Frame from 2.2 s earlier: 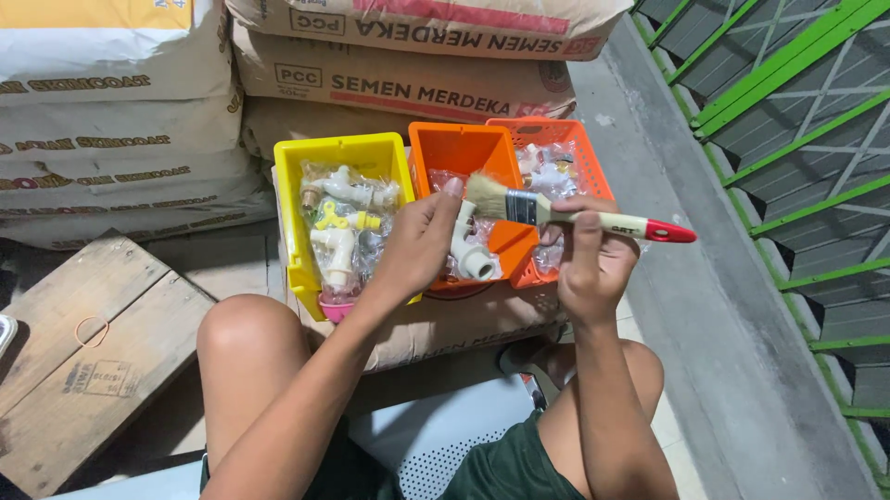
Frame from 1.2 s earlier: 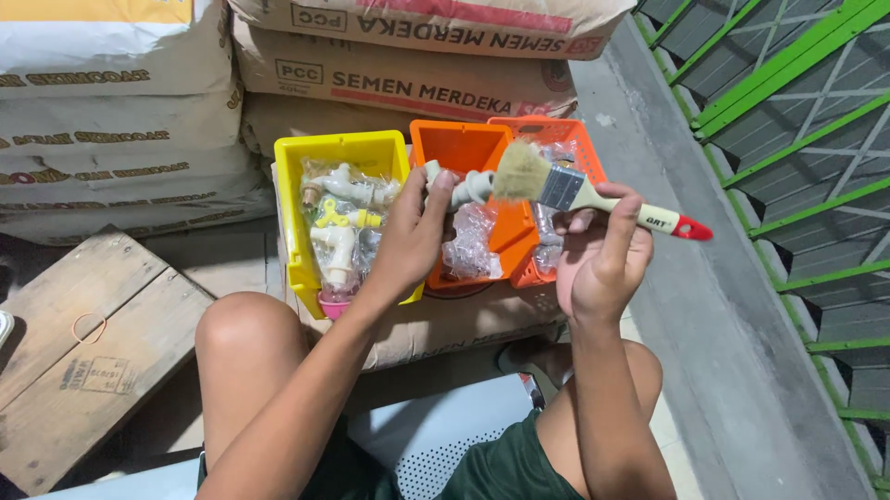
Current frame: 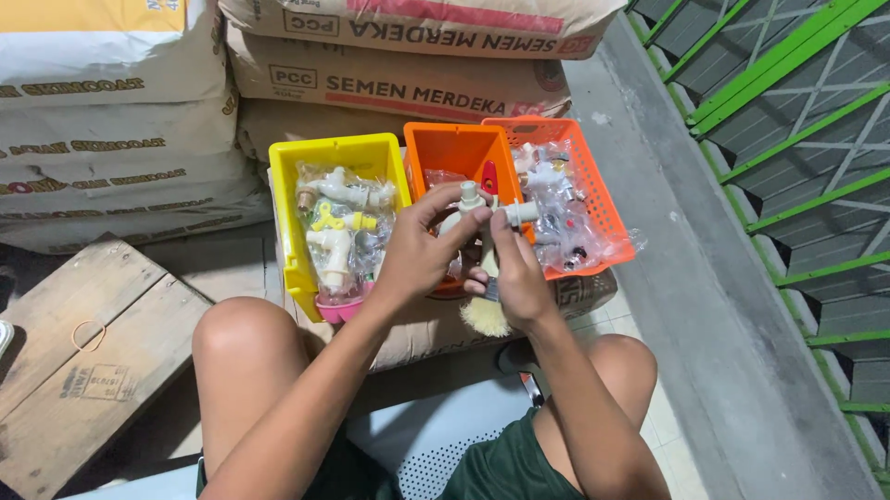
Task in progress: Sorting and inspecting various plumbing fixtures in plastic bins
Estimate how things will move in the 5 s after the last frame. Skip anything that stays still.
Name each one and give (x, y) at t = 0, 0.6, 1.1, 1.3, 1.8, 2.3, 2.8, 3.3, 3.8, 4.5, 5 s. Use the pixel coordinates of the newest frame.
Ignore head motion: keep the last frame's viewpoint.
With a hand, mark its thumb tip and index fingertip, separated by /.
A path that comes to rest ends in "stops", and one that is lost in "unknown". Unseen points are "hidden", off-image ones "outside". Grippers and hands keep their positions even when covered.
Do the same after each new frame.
paintbrush with red-tipped cream handle: (489, 257) (487, 254) (458, 198) (436, 187) (420, 179) (448, 203) (422, 176) (421, 179) (418, 177) (400, 165) (435, 195)
white plastic faucet with brass nozzle: (484, 212) (497, 243) (521, 222) (535, 216) (539, 220) (543, 218) (536, 213) (533, 212) (513, 221) (527, 212) (518, 211)
left hand: (485, 212)/(483, 194) (482, 224)/(489, 209) (466, 201)/(472, 188) (466, 197)/(471, 181) (446, 187)/(448, 168) (469, 211)/(477, 193) (445, 181)/(450, 166) (440, 182)/(448, 171) (440, 179)/(448, 170) (419, 164)/(430, 154) (459, 201)/(464, 182)
right hand: (497, 210)/(453, 239) (512, 209)/(470, 241) (550, 197)/(506, 197) (569, 190)/(525, 180) (561, 195)/(521, 187) (568, 195)/(516, 185) (532, 205)/(501, 197) (545, 217)/(516, 158) (540, 230)/(523, 172) (528, 221)/(524, 165) (538, 196)/(522, 192)

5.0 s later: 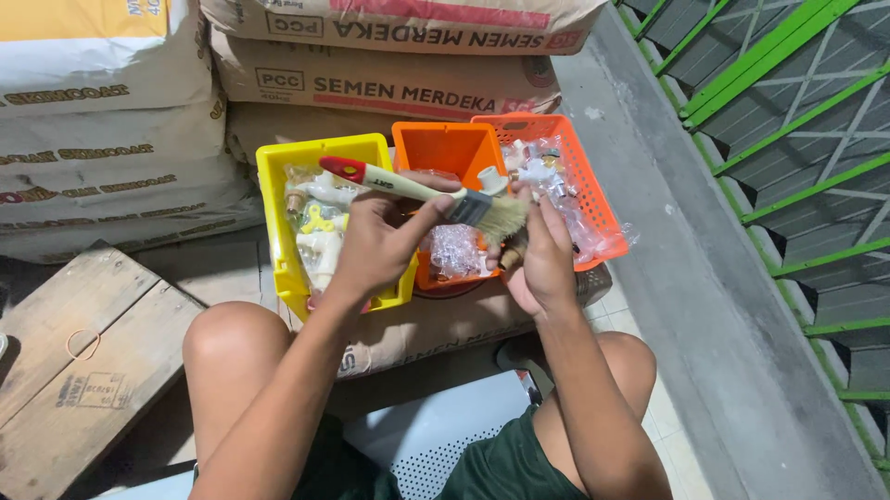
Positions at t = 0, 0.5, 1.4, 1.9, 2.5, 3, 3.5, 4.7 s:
paintbrush with red-tipped cream handle: (424, 194) (435, 199) (433, 193) (435, 201) (431, 206) (429, 202) (424, 197) (375, 173)
white plastic faucet with brass nozzle: (509, 208) (515, 208) (515, 204) (511, 207) (515, 206) (510, 217) (511, 216) (529, 199)
left hand: (448, 200)/(453, 180) (460, 209)/(466, 190) (458, 207)/(463, 186) (464, 221)/(467, 200) (468, 219)/(467, 196) (467, 215)/(467, 191) (461, 208)/(466, 186) (415, 179)/(419, 157)
right hand: (529, 193)/(513, 190) (546, 190)/(523, 195) (541, 197)/(526, 201) (539, 196)/(522, 204) (540, 201)/(527, 200) (542, 200)/(524, 205) (538, 205)/(523, 205) (513, 204)/(543, 186)

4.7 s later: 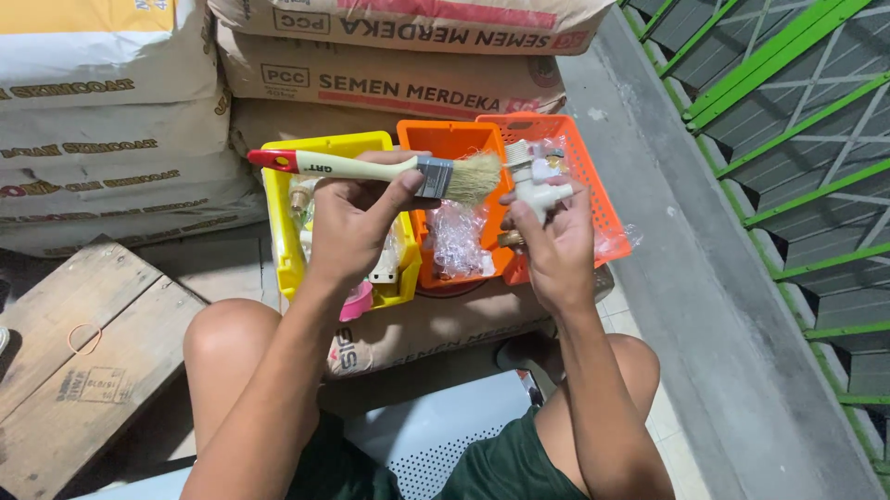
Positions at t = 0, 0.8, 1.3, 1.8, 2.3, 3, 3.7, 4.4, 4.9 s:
paintbrush with red-tipped cream handle: (378, 171) (392, 170) (387, 167) (378, 159) (372, 157) (371, 157) (363, 152) (384, 169) (377, 163)
white plastic faucet with brass nozzle: (533, 199) (511, 203) (496, 209) (514, 195) (537, 191) (536, 194) (576, 183) (538, 200) (527, 190)
left hand: (418, 177)/(423, 155) (425, 172)/(432, 164) (416, 165)/(425, 161) (411, 159)/(416, 158) (406, 158)/(415, 160) (410, 161)/(416, 160) (392, 153)/(402, 152) (427, 177)/(432, 164) (411, 165)/(419, 157)
right hand: (517, 204)/(546, 186) (505, 213)/(509, 172) (497, 221)/(495, 189) (527, 208)/(528, 179) (562, 199)/(551, 174) (565, 202)/(548, 170) (608, 199)/(584, 174) (555, 207)/(541, 176) (530, 209)/(539, 176)

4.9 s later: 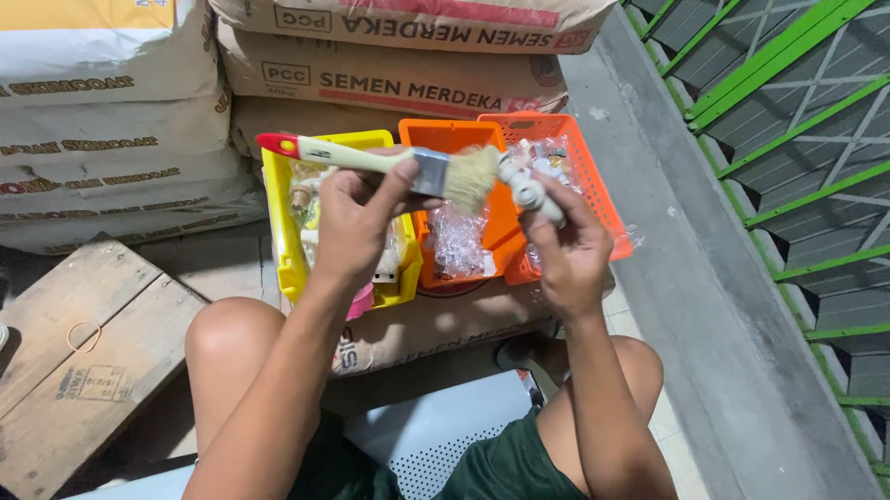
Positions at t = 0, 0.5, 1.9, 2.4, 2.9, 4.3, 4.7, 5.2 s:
paintbrush with red-tipped cream handle: (378, 164) (369, 162) (417, 186) (375, 163) (375, 162) (405, 181) stops
white plastic faucet with brass nozzle: (528, 192) (516, 202) (543, 206) (515, 206) (513, 208) (517, 262) (512, 260) (527, 207)
left hand: (413, 165)/(421, 158) (409, 167)/(408, 157) (452, 197)/(452, 196) (414, 168)/(417, 162) (414, 167)/(419, 161) (436, 192)/(442, 179) (445, 198)/(450, 190) (439, 185)/(445, 181)
right hand: (532, 210)/(541, 177) (528, 222)/(535, 194) (552, 226)/(544, 199) (523, 224)/(531, 194) (523, 223)/(527, 192) (548, 229)/(534, 228) (547, 230)/(531, 229) (537, 222)/(542, 204)

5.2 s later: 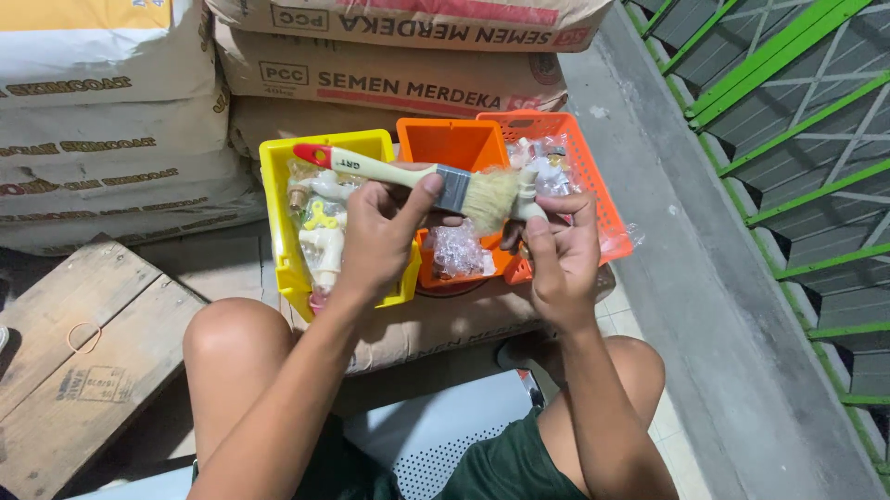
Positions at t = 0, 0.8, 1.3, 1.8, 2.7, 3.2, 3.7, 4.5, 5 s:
paintbrush with red-tipped cream handle: (406, 178) (449, 213) (463, 225) (444, 212) (416, 184) (403, 177) (419, 194) (353, 153) (361, 157)
white plastic faucet with brass nozzle: (526, 206) (526, 204) (537, 190) (532, 207) (531, 224) (515, 235) (536, 191) (510, 194) (499, 205)
left hand: (437, 183)/(443, 180) (486, 226)/(490, 200) (497, 234)/(497, 209) (480, 225)/(481, 201) (445, 199)/(448, 186) (440, 185)/(444, 175) (448, 208)/(459, 191) (393, 143)/(397, 173) (404, 157)/(406, 165)
right hand: (535, 220)/(541, 203) (558, 207)/(530, 194) (565, 197)/(538, 191) (565, 203)/(543, 190) (548, 220)/(534, 216) (533, 228)/(524, 226) (556, 198)/(548, 182) (522, 217)/(529, 187) (503, 229)/(514, 209)

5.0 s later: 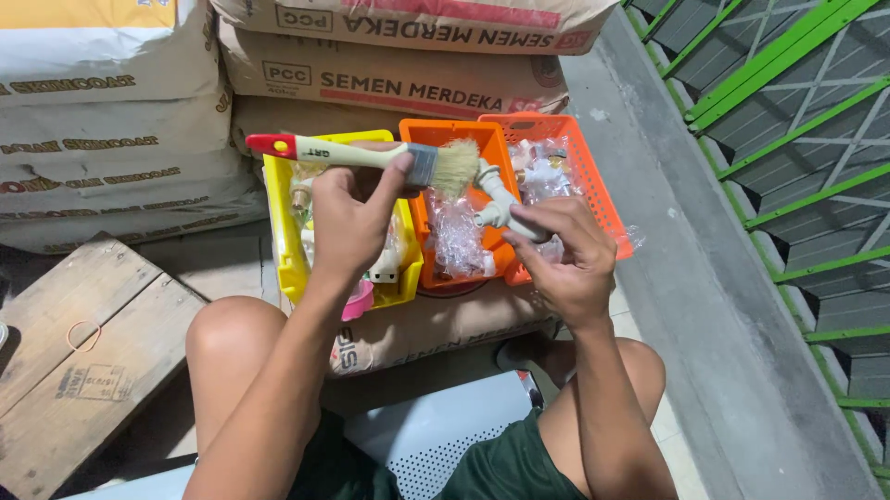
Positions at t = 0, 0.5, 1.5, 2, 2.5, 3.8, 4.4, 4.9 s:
paintbrush with red-tipped cream handle: (364, 157) (454, 208) (568, 227) (614, 198) (541, 240) (536, 248) (546, 243) (548, 222)
white plastic faucet with brass nozzle: (501, 206) (450, 187) (430, 216) (434, 220) (448, 220) (460, 209) (444, 198) (446, 193)
left hand: (407, 157)/(409, 165) (462, 187)/(496, 207) (429, 174)/(456, 159) (423, 161)/(466, 158) (435, 205)/(453, 173) (440, 176)/(466, 169) (459, 190)/(466, 183) (450, 202)/(459, 171)
right hand: (505, 229)/(516, 209) (470, 253)/(487, 237) (578, 182)/(599, 159) (565, 200)/(556, 175) (486, 239)/(498, 243) (490, 234)/(501, 245) (507, 214)/(523, 230) (511, 208)/(503, 213)

